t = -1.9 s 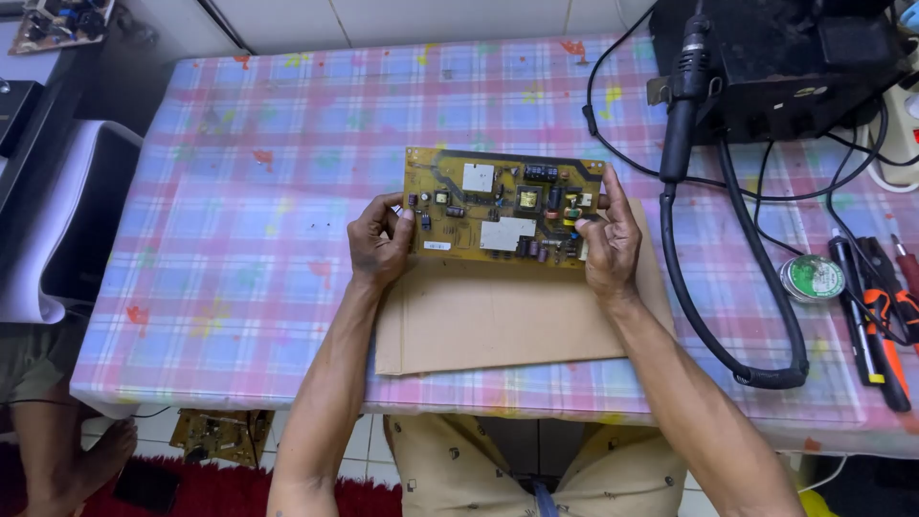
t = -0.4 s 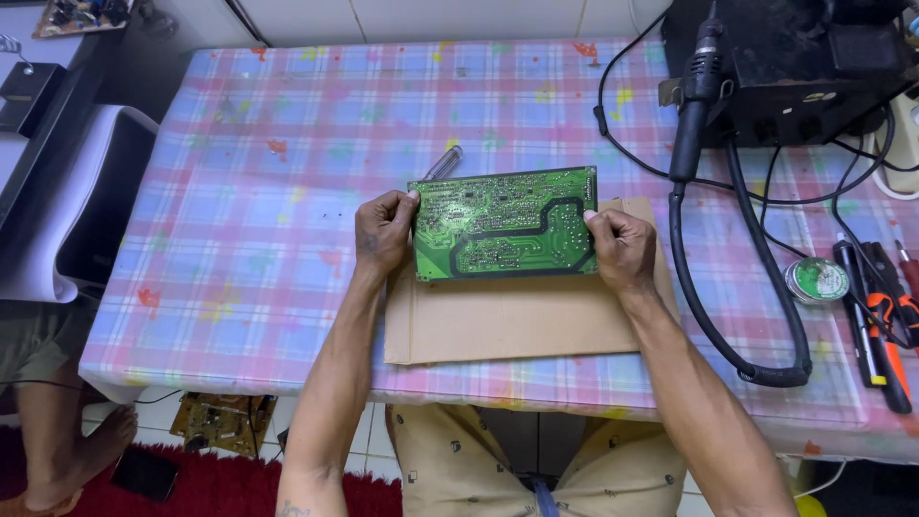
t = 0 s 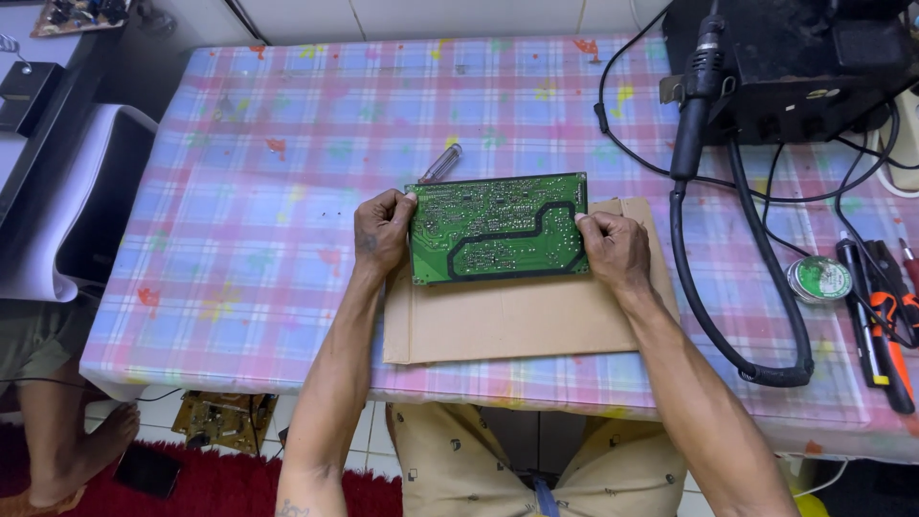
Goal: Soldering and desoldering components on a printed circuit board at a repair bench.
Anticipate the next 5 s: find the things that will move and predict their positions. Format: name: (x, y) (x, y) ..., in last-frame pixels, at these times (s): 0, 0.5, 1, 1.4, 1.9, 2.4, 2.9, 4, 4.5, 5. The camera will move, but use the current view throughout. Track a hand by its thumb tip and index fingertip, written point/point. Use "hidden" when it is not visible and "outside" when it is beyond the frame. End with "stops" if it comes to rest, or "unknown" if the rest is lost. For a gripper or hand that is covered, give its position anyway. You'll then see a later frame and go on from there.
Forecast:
green and tan circuit board: (498, 228) (502, 227) (513, 208) (498, 204) (489, 216) (514, 236) (508, 258) stops
black and yellow desoldering pump: (863, 313) (863, 313) (863, 313) (863, 313) (863, 313) (863, 313) (863, 313) (863, 313) (858, 335) (918, 479)
left hand: (411, 194)/(413, 218) (414, 195)/(415, 220) (427, 215)/(421, 194) (411, 204)/(408, 209) (402, 201)/(375, 190) (431, 233)/(440, 197) (429, 196)/(416, 172) (568, 246)/(571, 223) (666, 380)/(671, 365) (719, 470)/(758, 442)
right hand: (582, 216)/(589, 247) (587, 215)/(596, 248) (612, 199)/(609, 229) (605, 216)/(602, 181) (581, 227)/(590, 196) (598, 219)/(615, 250) (585, 228)/(620, 259) (708, 302)/(719, 295) (857, 386)/(875, 383) outside

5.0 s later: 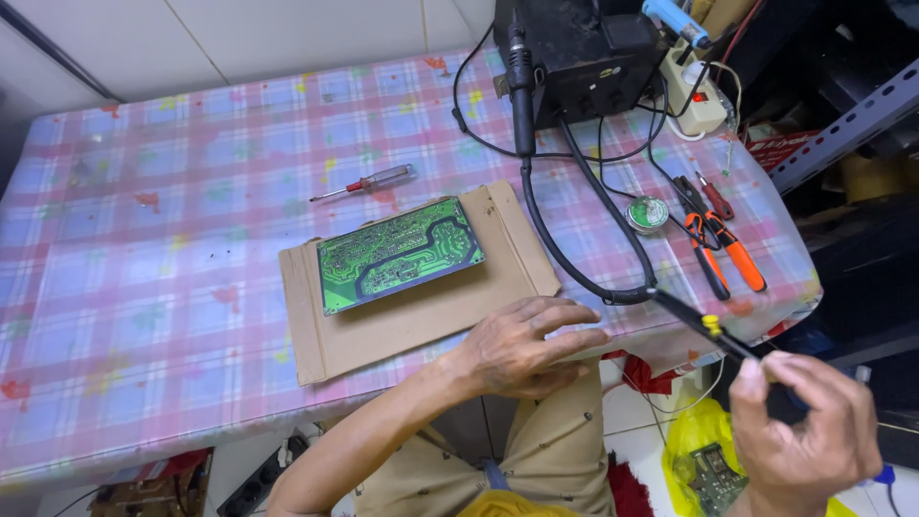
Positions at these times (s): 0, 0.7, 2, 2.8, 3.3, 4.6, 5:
black and yellow desoldering pump: (714, 329) (350, 198) (306, 213) (320, 187) (383, 174) (347, 209) (342, 206)
small round flux tin: (646, 218) (646, 218) (321, 205) (338, 196) (391, 192) stops
round tin lid, green top and white inside: (648, 211) hidden (321, 201) (424, 164) (442, 173) hidden (432, 173)
screwdriver with clear handle and red collar: (360, 184) (360, 184) (360, 184) (360, 184) (360, 184) (362, 169) (436, 125)
left hand: (585, 369)/(602, 335) (339, 205)/(338, 184) (311, 211)/(312, 181) (347, 202)/(326, 175) (402, 205)/(386, 177) (361, 256)/(344, 239) (361, 255)/(343, 235)
right hand: (763, 356)/(779, 363) (633, 162)/(641, 146) (324, 213)/(332, 193) (419, 179)/(434, 145) (443, 191)/(452, 150) (411, 171)/(411, 160) (490, 123)/(496, 116)

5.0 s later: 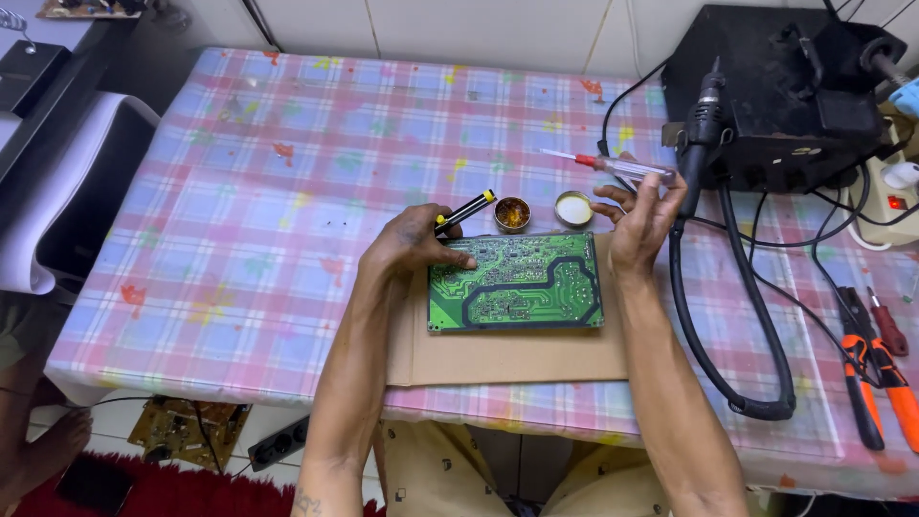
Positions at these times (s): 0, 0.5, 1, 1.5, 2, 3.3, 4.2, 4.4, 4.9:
green and tan circuit board: (514, 281) (520, 283) (523, 290) (524, 290) (535, 304) stops
black and yellow desoldering pump: (464, 213) (465, 210) (468, 219) (473, 216) (490, 230) stops
screwdriver with clear handle and red collar: (602, 164) (618, 194) (598, 195) (596, 189) (583, 200) (579, 202) (552, 211) stops
left hand: (472, 270)/(456, 243) (472, 257)/(460, 238) (470, 261)/(468, 250) (475, 249)/(467, 244) (490, 269)/(483, 257) (487, 265)/(483, 259) stops
right hand: (655, 174)/(661, 168) (689, 182)/(655, 168) (667, 180)/(639, 172) (601, 186)/(617, 175) (583, 189)/(599, 187) (577, 189)/(590, 189) (548, 208)/(568, 206) stops

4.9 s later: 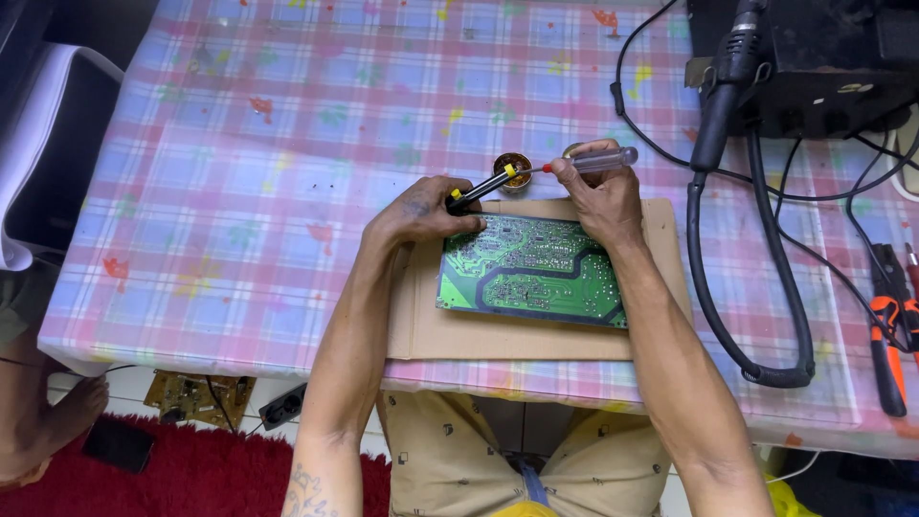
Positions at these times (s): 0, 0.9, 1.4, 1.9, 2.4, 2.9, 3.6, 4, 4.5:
green and tan circuit board: (534, 269) (532, 266) (527, 256) (525, 250) (521, 244) stops
black and yellow desoldering pump: (482, 187) (470, 179) (459, 168) (455, 166) (451, 164) (455, 165) (460, 170) stops
screwdriver with clear handle and red collar: (557, 167) (647, 211) (638, 218) (626, 210) (625, 216) (636, 217) (610, 224) stops
left hand: (480, 225)/(480, 217) (479, 235)/(468, 217) (475, 229)/(466, 210) (470, 225)/(464, 206) (466, 217)/(460, 200) stops
right hand: (556, 161)/(576, 158) (693, 201)/(648, 194) (645, 201)/(645, 201) (625, 211)/(622, 195) (612, 218)/(623, 201) (633, 213)/(639, 206) (596, 226)/(600, 217) stops

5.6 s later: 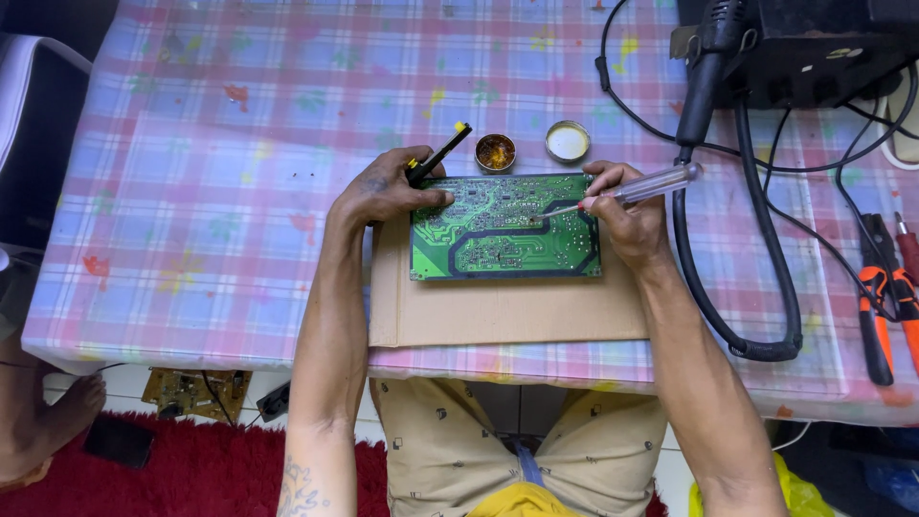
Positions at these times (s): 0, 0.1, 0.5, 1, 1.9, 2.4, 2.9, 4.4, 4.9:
screwdriver with clear handle and red collar: (597, 201) (596, 200) (592, 203) (592, 206) (599, 201) (596, 212) (595, 213) (600, 215) (590, 231)
right hand: (583, 199)/(590, 192) (583, 201)/(589, 194) (579, 206)/(584, 197) (582, 213)/(583, 200) (586, 192)/(589, 196) (580, 204)/(578, 199) (583, 212)/(576, 205) (589, 217)/(584, 213) (572, 238)/(567, 231)

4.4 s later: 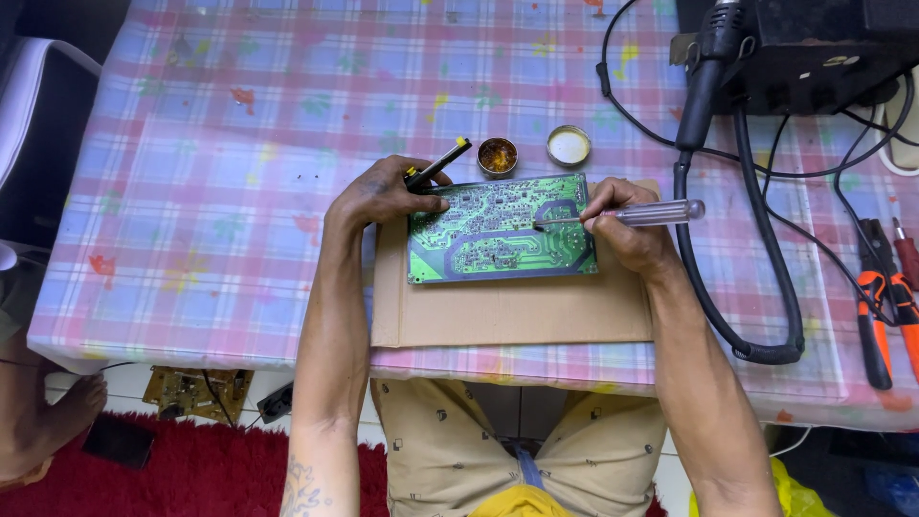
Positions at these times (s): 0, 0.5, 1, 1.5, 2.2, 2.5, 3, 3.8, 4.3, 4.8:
screwdriver with clear handle and red collar: (600, 218) (591, 234) (590, 231) (602, 214) (595, 212) (597, 213) (591, 215) (574, 227) (588, 220) (582, 228)
right hand: (590, 220)/(584, 215) (573, 240)/(568, 233) (573, 232)/(569, 225) (589, 196)/(593, 207) (583, 194)/(585, 205) (586, 194)/(588, 205) (580, 195)/(581, 207) (560, 217)/(561, 224) (575, 210)/(575, 211) (565, 228)/(562, 219)

